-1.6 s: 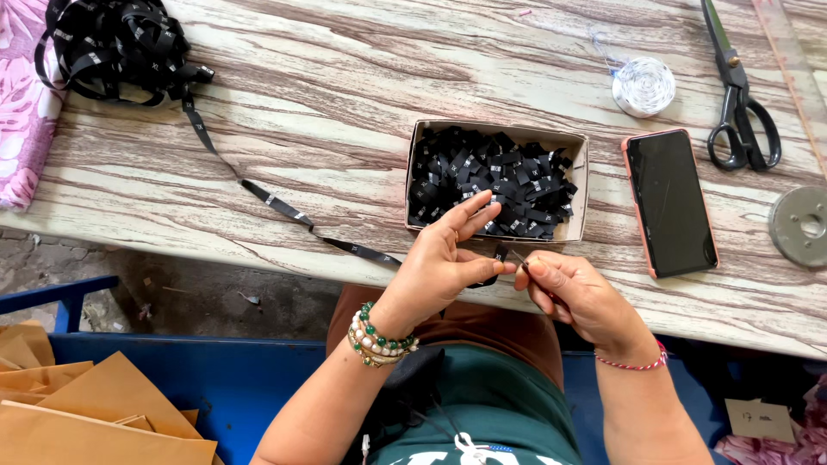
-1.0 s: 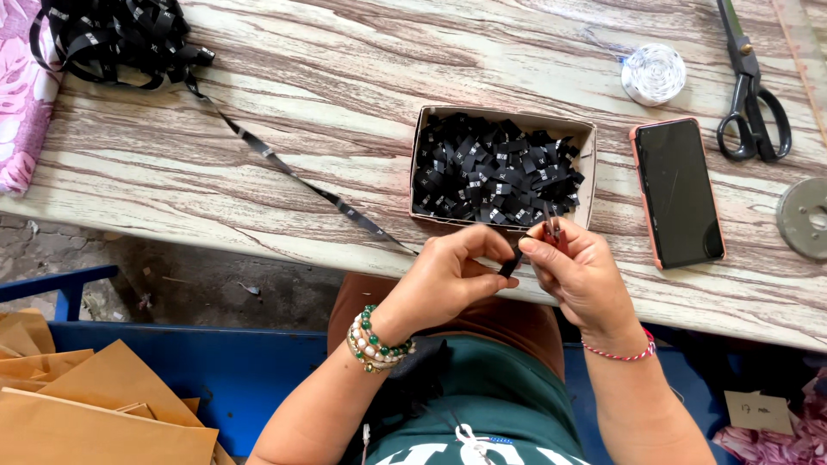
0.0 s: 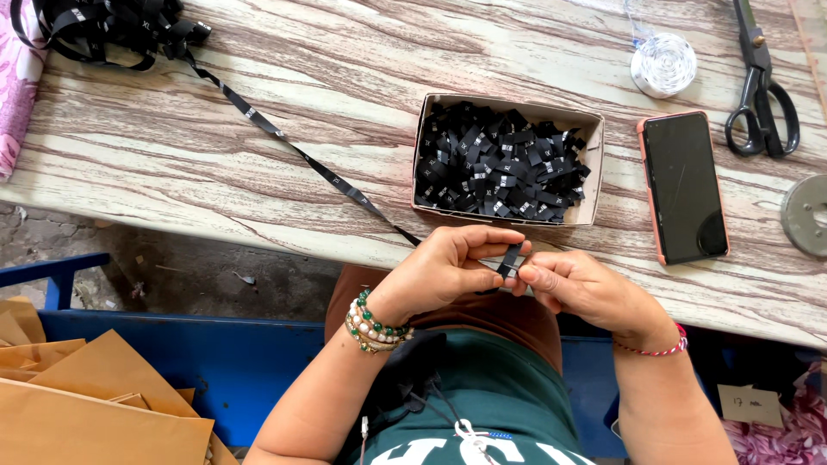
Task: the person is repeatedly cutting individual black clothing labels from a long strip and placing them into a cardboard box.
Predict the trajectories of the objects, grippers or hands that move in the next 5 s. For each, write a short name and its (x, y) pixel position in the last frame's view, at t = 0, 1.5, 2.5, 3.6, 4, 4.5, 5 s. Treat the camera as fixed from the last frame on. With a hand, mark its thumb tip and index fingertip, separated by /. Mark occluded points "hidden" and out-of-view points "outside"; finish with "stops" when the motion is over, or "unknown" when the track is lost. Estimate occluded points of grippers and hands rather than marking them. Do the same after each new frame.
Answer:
long tangled black label strip: (103, 26) (99, 3) (114, 23) (114, 15) (124, 15) (119, 23) (116, 23)
small red thread snips: (526, 271) (546, 235) (530, 263) (520, 265) (519, 265) (517, 264) (525, 258)
left hand: (506, 283)/(527, 233) (496, 246)/(517, 164) (503, 274)/(521, 226) (498, 282)/(525, 232) (499, 282)/(527, 232) (493, 285)/(522, 236) (497, 263)/(500, 187)
right hand: (517, 259)/(540, 304) (517, 244)/(515, 225) (531, 256)/(544, 299) (520, 254)/(532, 299) (519, 257)/(521, 295) (519, 256)/(519, 292) (531, 251)/(520, 283)

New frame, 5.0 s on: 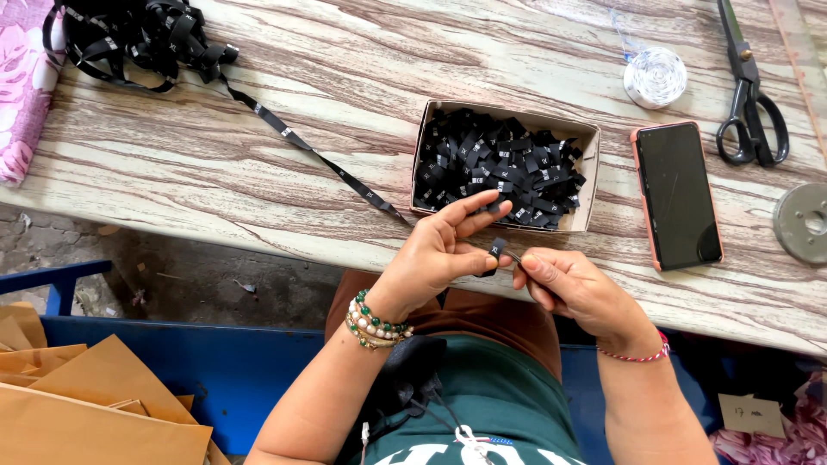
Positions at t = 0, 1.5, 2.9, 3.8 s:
long tangled black label strip: (132, 36) (175, 51) (182, 55) (174, 44)
small red thread snips: (522, 264) (565, 244) (521, 280) (545, 260)
left hand: (495, 268)/(497, 193) (507, 293)/(528, 248) (506, 294)/(529, 249) (490, 247)/(509, 177)
right hand: (529, 256)/(517, 288) (574, 238)/(543, 249) (519, 275)/(522, 305) (551, 255)/(534, 270)

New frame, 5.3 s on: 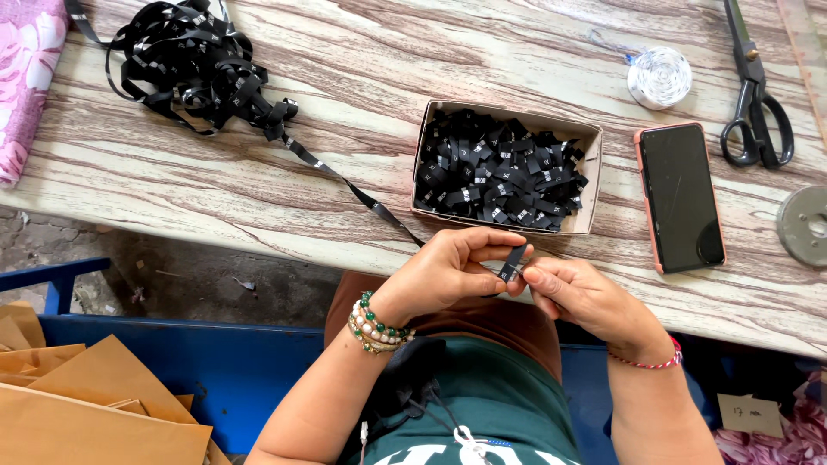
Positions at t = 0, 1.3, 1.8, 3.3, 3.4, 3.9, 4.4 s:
long tangled black label strip: (191, 67) (192, 66) (194, 63) (196, 62) (195, 64) (217, 84) (212, 86)
small red thread snips: (525, 273) (526, 274) (523, 276) (560, 243) (555, 249) (573, 234) (531, 274)
left hand: (508, 290)/(528, 238) (508, 293)/(531, 241) (509, 293)/(531, 241) (507, 268)/(526, 184) (509, 273)/(526, 188) (511, 283)/(531, 245) (507, 286)/(528, 235)
right hand: (525, 258)/(545, 310) (520, 260)/(546, 310) (520, 264)/(529, 302) (536, 256)/(529, 246) (529, 264)/(528, 252) (541, 244)/(542, 246) (532, 258)/(548, 309)

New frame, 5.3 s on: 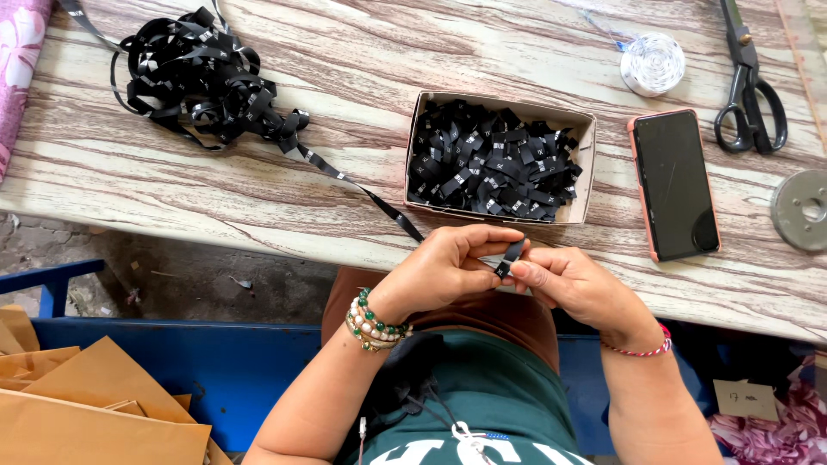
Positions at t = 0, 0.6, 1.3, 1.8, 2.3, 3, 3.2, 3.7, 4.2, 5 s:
long tangled black label strip: (199, 78) (196, 82) (227, 108) stops
small red thread snips: (514, 269) (539, 250) (565, 227) (530, 265) (525, 264) (523, 264) (529, 259) (524, 260) (516, 266) (530, 255)
left hand: (501, 283)/(526, 231) (488, 238)/(507, 167) (504, 279)/(526, 242) (503, 281)/(519, 236) (503, 280)/(521, 237) (503, 277)/(523, 237) (502, 275)/(517, 227) (499, 274)/(514, 219) (503, 281)/(521, 232) (481, 231)/(505, 179)
right hand: (514, 262)/(520, 297) (547, 243)/(531, 265) (538, 235)/(537, 235) (534, 262)/(536, 297) (528, 258)/(546, 307) (528, 258)/(542, 304) (540, 253)/(532, 287) (529, 252)/(526, 291) (513, 257)/(529, 294) (535, 251)/(526, 278)

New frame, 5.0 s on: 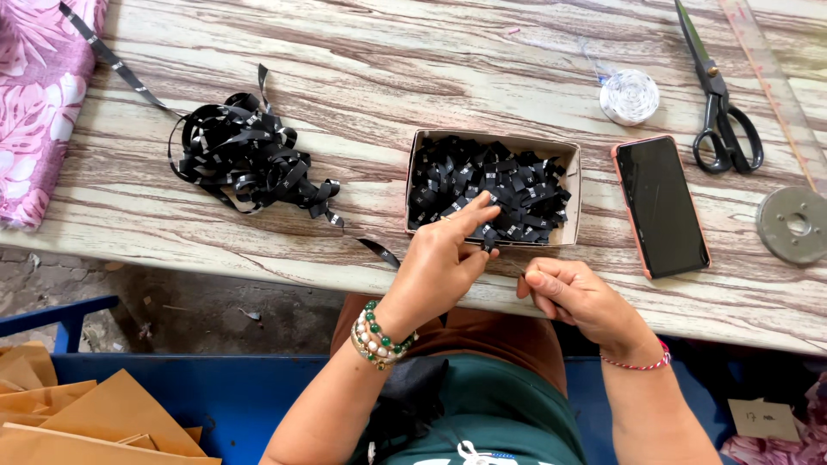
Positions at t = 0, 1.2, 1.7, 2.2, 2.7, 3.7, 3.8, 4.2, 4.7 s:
long tangled black label strip: (243, 155) (266, 168) stops
small red thread snips: (526, 275) (524, 279) (521, 276) (514, 279) (513, 279) (512, 283) (512, 283) (509, 296) (512, 286)
left hand: (477, 253)/(496, 205) (501, 295)/(514, 250) (499, 296)/(511, 240) (497, 301)/(511, 242) (492, 300)/(507, 259) (495, 299)/(512, 253) stops
right hand: (530, 271)/(524, 297) (524, 274)/(544, 316) (523, 266)/(542, 316) (518, 268)/(540, 319) (513, 268)/(534, 315) (512, 269)/(536, 321) (511, 273)/(535, 321) (506, 287)/(531, 325) (510, 274)/(535, 320)

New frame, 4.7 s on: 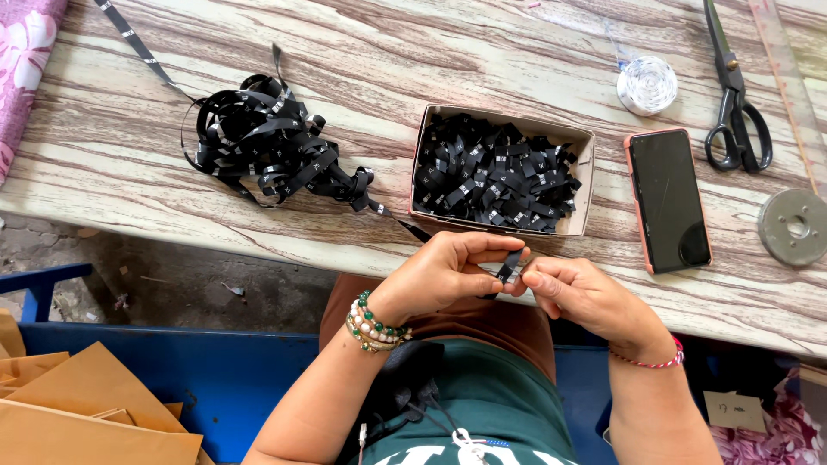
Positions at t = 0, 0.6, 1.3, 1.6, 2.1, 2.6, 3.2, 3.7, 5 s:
long tangled black label strip: (264, 139) (264, 139) (264, 139) (263, 139) (264, 138) (269, 142) (273, 140) (273, 139) (309, 160)
small red thread snips: (522, 275) (518, 275) (515, 275) (509, 274) (508, 272) (530, 270) (552, 251) (563, 240) (529, 276)
left hand: (505, 290)/(527, 243) (504, 287)/(526, 239) (504, 287)/(525, 239) (504, 288)/(526, 240) (502, 288)/(525, 238) (491, 241)/(512, 191) (508, 268)/(533, 197) (516, 277)/(540, 230) (510, 294)/(529, 239)
right hand: (522, 262)/(543, 311) (518, 264)/(534, 301) (520, 267)/(523, 300) (514, 269)/(516, 299) (512, 267)/(518, 300) (538, 262)/(530, 291) (521, 260)/(521, 252) (539, 251)/(539, 247) (535, 267)/(553, 319)

